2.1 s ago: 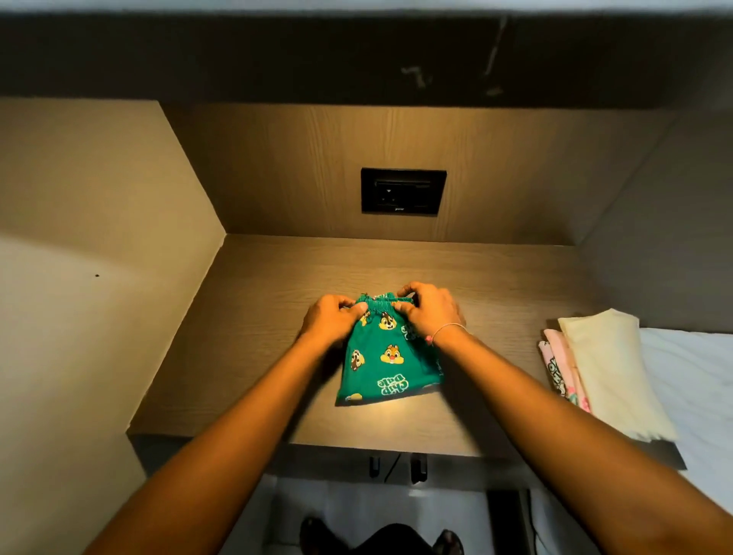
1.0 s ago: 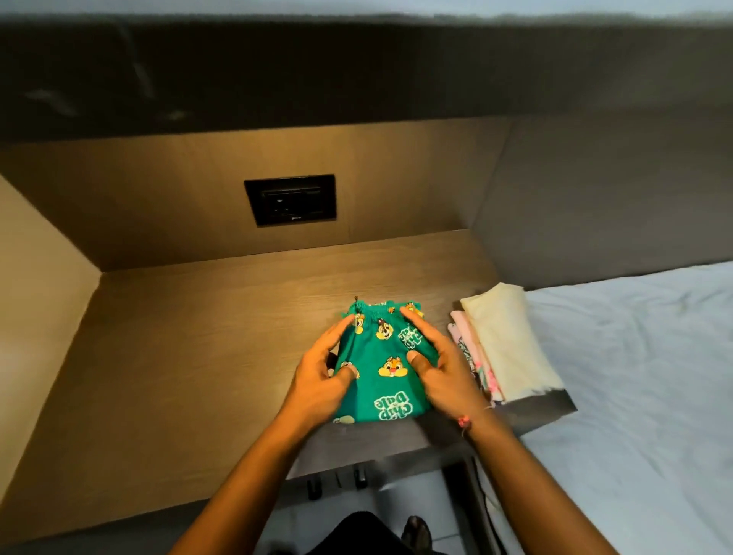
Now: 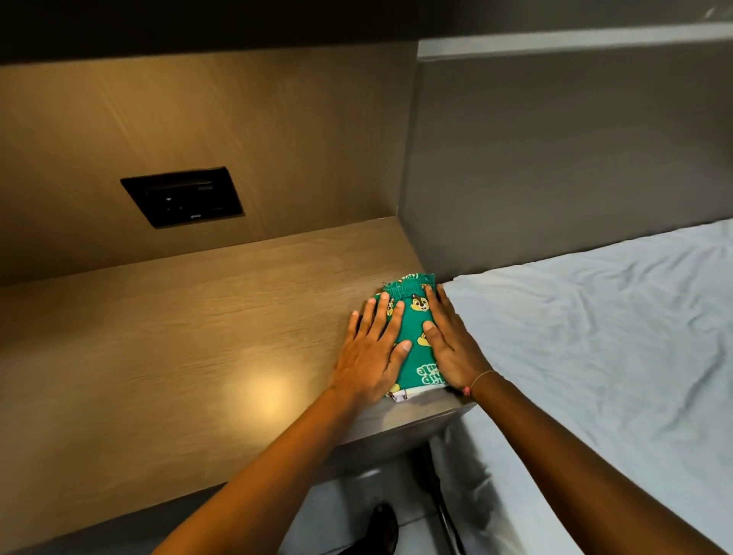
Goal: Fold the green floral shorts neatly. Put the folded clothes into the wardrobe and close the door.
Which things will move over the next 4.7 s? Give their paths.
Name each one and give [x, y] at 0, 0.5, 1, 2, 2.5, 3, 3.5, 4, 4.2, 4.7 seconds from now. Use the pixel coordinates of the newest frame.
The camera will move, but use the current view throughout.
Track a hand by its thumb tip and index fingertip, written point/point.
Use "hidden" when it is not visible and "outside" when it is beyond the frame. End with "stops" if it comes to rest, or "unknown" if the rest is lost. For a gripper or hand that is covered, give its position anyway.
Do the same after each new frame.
green cartoon-print shorts: [412, 335] [399, 337] [364, 339] [210, 379] [187, 422] hidden outside outside outside outside
stack of folded cream and pink clothes: [412, 391] [397, 398] [361, 405] [203, 451] [172, 552] hidden outside outside outside outside
left hand: [407, 339]/[397, 301] [390, 337]/[361, 333] [347, 338]/[341, 295] [173, 385]/[165, 347] [136, 441]/[115, 380] unknown
right hand: [425, 319]/[430, 287] [416, 331]/[431, 295] [378, 331]/[408, 292] [219, 383]/[215, 348] [214, 430]/[199, 376] unknown

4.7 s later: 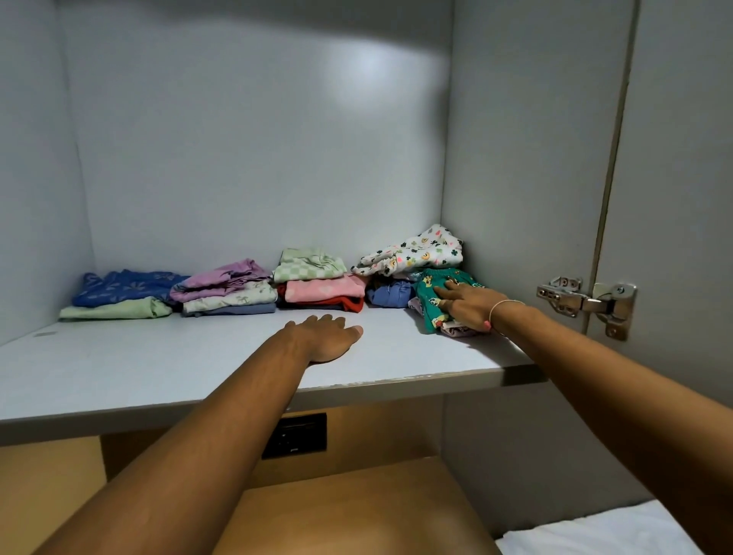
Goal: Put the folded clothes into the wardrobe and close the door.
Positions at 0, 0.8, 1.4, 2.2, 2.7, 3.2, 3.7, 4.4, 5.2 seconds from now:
brown wardrobe door: [681, 183] [681, 183] [681, 183] [681, 183] [681, 183] [681, 183] [681, 183] [708, 21] [514, 62]
right hand: [439, 300]/[435, 284] [13, 178]/outside unknown

